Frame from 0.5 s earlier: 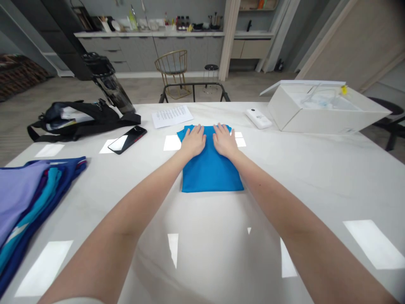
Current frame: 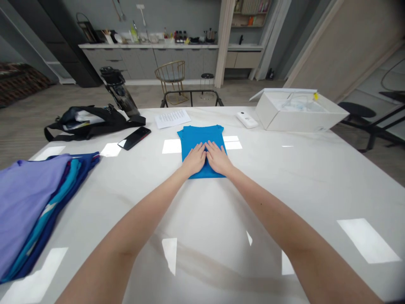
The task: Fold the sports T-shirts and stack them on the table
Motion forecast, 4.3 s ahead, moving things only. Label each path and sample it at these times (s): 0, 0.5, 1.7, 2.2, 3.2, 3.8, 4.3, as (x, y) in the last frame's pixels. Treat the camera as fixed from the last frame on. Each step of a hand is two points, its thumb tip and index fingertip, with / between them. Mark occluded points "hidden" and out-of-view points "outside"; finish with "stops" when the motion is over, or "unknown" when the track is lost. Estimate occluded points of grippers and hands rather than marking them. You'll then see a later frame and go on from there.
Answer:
bright blue sports T-shirt: (204, 149) (204, 152) (205, 158) (205, 172) (207, 201) (206, 218) (205, 218)
left hand: (204, 153)/(203, 145) (201, 176)/(200, 162) (178, 186)/(183, 183) (174, 206)/(180, 201) (179, 251)/(181, 242) (176, 277)/(176, 272) (197, 292)/(201, 255)
right hand: (208, 152)/(207, 144) (213, 173)/(213, 160) (234, 181)/(230, 180) (235, 199)/(232, 198) (239, 245)/(237, 238) (247, 267)/(243, 264) (232, 277)/(225, 243)

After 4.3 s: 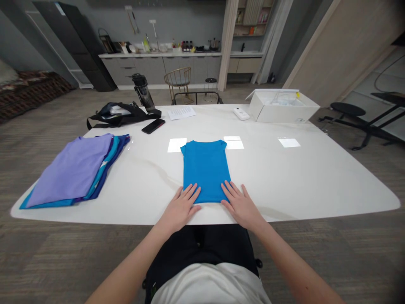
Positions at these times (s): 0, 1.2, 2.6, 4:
bright blue sports T-shirt: (205, 170) (206, 172) (281, 162) (304, 152)
right hand: (221, 202)/(218, 186) (217, 147)/(222, 146) (300, 151)/(309, 148) (325, 176)/(319, 176)

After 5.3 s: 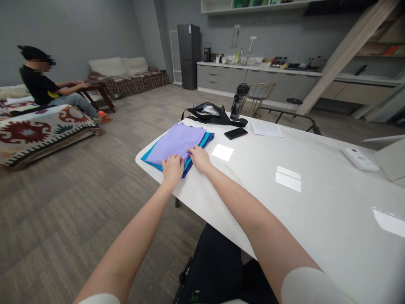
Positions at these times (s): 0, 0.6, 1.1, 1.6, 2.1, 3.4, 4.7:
lavender printed sports T-shirt: (177, 144) (213, 160) (303, 219) (300, 223) (313, 200) (307, 229) (287, 212)
left hand: (183, 161)/(182, 161) (250, 176)/(250, 176) outside (308, 220)/(299, 205) (311, 190)/(318, 189) (309, 202)/(302, 206) (264, 192)/(262, 184)
right hand: (191, 154)/(188, 152) (264, 173)/(258, 171) outside (325, 229)/(325, 218) (330, 202)/(329, 200) (323, 219)/(317, 201) (324, 198)/(320, 200)

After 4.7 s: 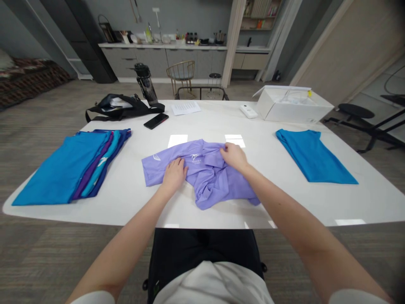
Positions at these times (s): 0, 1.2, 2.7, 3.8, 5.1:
lavender printed sports T-shirt: (206, 173) (210, 171) (210, 137) (215, 168) (214, 169)
left hand: (186, 167)/(185, 160) (182, 164)/(186, 160) (215, 150)/(213, 147) (169, 225)/(175, 221) (190, 199)/(191, 188)
right hand: (223, 150)/(224, 153) (247, 158)/(246, 156) (224, 144)/(222, 141) (271, 220)/(262, 214) (263, 184)/(264, 180)

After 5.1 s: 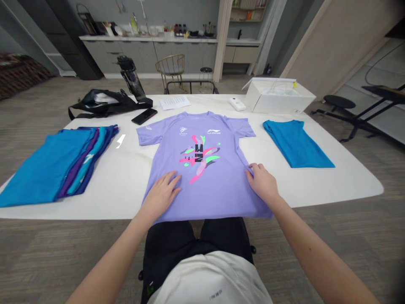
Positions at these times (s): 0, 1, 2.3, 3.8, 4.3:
lavender printed sports T-shirt: (202, 160) (201, 163) (205, 165) (205, 153) (205, 150)
left hand: (179, 190)/(180, 180) (166, 135)/(163, 130) (185, 112)/(183, 111) (176, 128)/(174, 123) (190, 155)/(188, 147)
right hand: (249, 172)/(251, 168) (230, 136)/(232, 130) (218, 111)/(220, 110) (235, 126)/(239, 123) (227, 148)/(229, 141)

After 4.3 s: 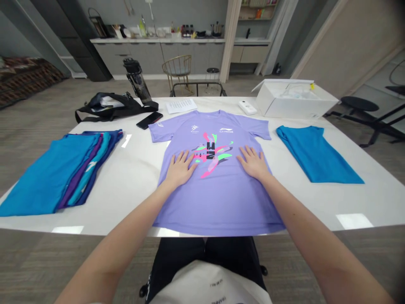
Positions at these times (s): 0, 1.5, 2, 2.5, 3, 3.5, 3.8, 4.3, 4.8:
lavender printed sports T-shirt: (211, 157) (212, 161) (212, 161) (212, 161) (212, 161) (209, 166) (209, 169) (211, 166) (213, 162)
left hand: (196, 164)/(194, 154) (177, 238)/(182, 219) (151, 231)/(153, 229) (193, 182)/(193, 170) (210, 152)/(213, 148) (236, 126)/(235, 120) (235, 115)/(236, 114) (234, 111)/(235, 113) (209, 112)/(210, 116)
right hand: (237, 157)/(239, 148) (277, 239)/(269, 222) (294, 228)/(291, 225) (251, 178)/(248, 172) (255, 147)/(254, 147) (252, 130)/(254, 125) (265, 121)/(265, 122) (268, 115)/(269, 118) (217, 103)/(217, 108)

